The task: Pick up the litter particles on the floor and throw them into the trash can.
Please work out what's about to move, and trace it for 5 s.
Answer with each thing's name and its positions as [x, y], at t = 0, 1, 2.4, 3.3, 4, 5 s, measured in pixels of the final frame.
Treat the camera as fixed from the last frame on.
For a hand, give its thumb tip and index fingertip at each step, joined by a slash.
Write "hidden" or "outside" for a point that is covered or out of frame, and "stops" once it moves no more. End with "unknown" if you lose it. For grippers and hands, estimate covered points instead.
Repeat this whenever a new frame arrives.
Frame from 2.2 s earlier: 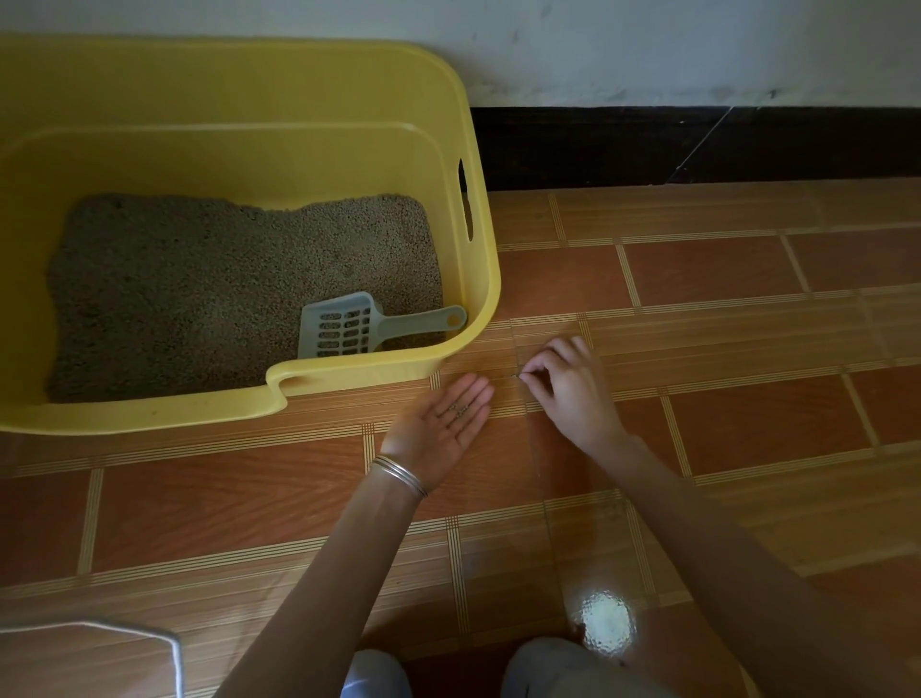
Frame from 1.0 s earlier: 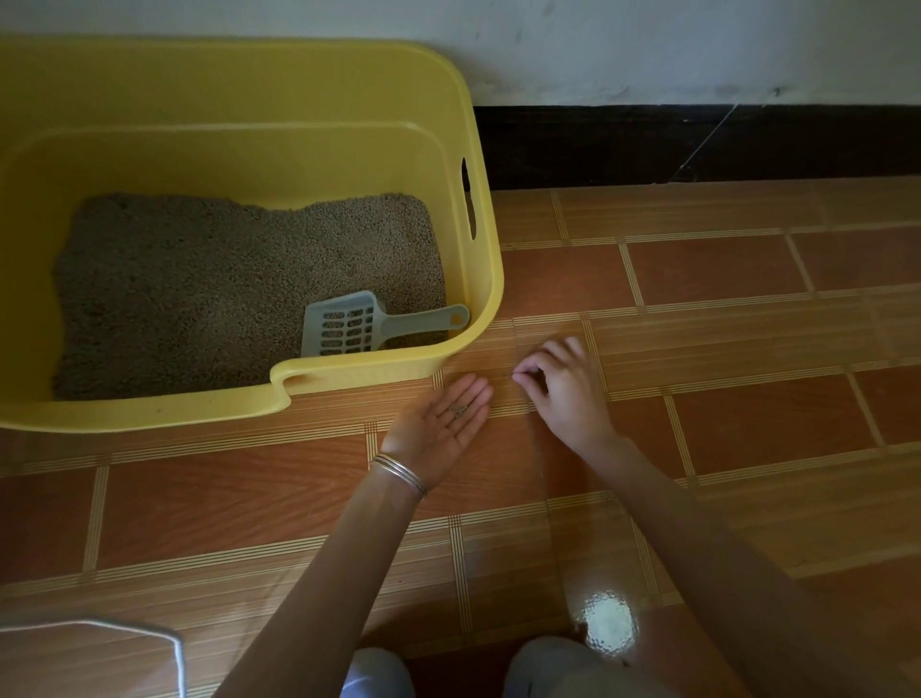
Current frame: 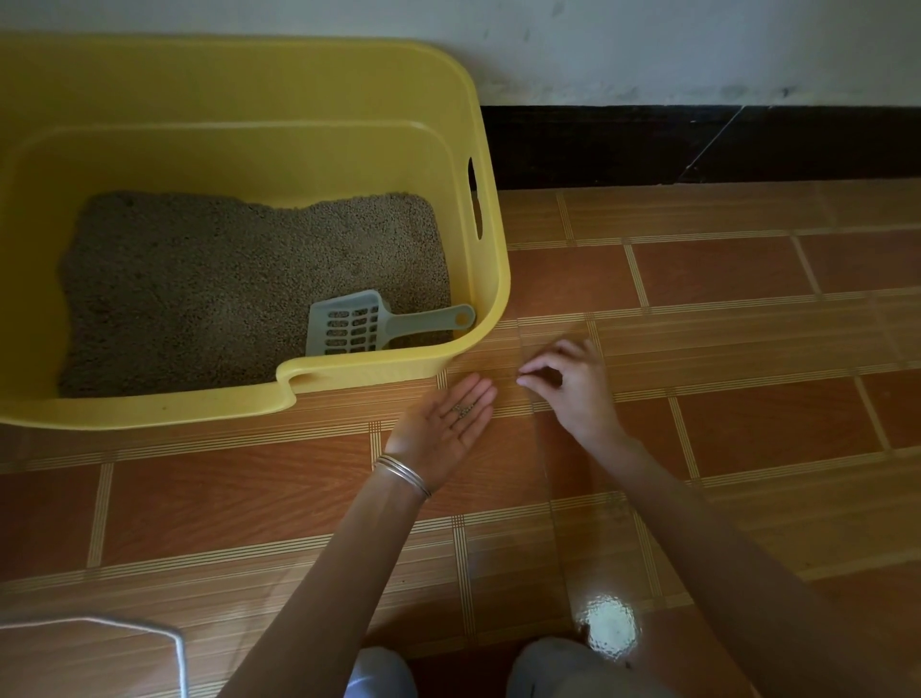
right hand: [515, 380]/[520, 370] [520, 379]/[530, 372] [527, 377]/[530, 377] [513, 379]/[518, 377] [514, 370]/[512, 360] [503, 376]/[503, 381]

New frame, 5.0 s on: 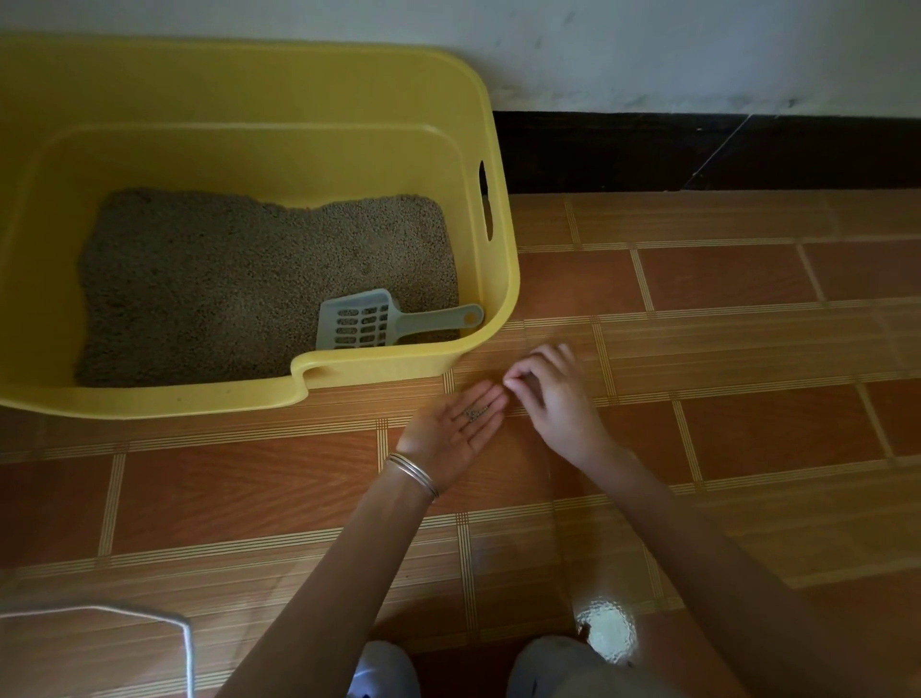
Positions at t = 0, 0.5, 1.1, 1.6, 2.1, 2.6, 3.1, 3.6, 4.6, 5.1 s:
small bunch of grey litter particles: [472, 413] [465, 409] [466, 411] [473, 405] [460, 413] [464, 413] [454, 410] [454, 423] [464, 431] [547, 367]
left hand: [468, 397]/[498, 392] [459, 393]/[492, 387] [459, 395]/[492, 388] [468, 390]/[499, 382] [453, 396]/[486, 389] [460, 396]/[490, 390] [449, 393]/[482, 384] [451, 405]/[483, 397] [456, 417]/[491, 411] [533, 351]/[579, 344]
right hand: [509, 376]/[508, 380] [547, 385]/[551, 368] [531, 380]/[533, 380] [513, 364]/[511, 355] [514, 389]/[518, 375] [507, 383]/[517, 381] [549, 384]/[550, 374] [551, 417]/[555, 407] [519, 428]/[522, 431] [652, 338]/[640, 306]

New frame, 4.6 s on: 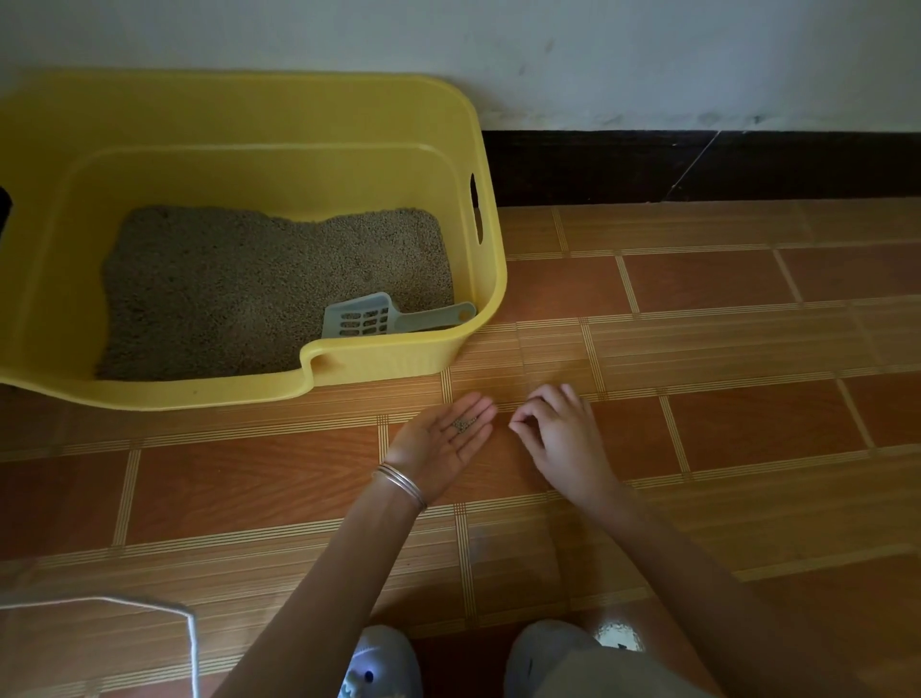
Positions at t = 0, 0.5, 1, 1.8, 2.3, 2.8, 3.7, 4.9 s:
small bunch of grey litter particles: [460, 425] [534, 356] hidden hidden hidden hidden hidden hidden
left hand: [453, 411]/[486, 406] [521, 341]/[563, 334] unknown
right hand: [513, 420]/[516, 425] [627, 325]/[617, 298] unknown

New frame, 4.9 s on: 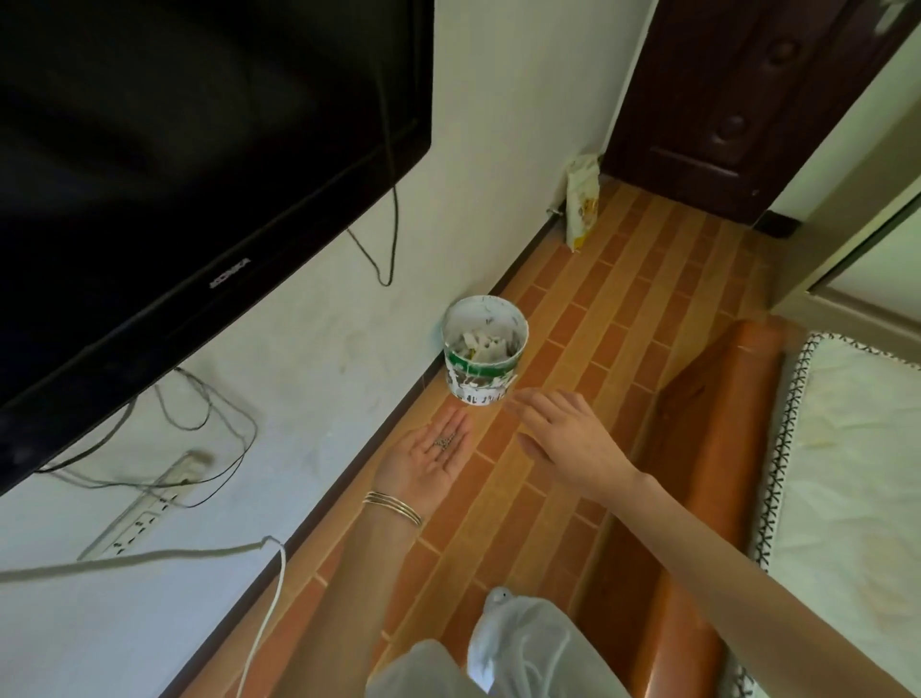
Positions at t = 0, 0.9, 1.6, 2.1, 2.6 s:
small bunch of grey litter particles: [442, 442] [510, 247] hidden hidden hidden
left hand: [435, 428]/[462, 415] [509, 252]/[536, 247] unknown
right hand: [518, 433]/[508, 408] [569, 236]/[560, 231] [554, 190]/[540, 185] [543, 216]/[528, 218] [530, 231]/[517, 233]

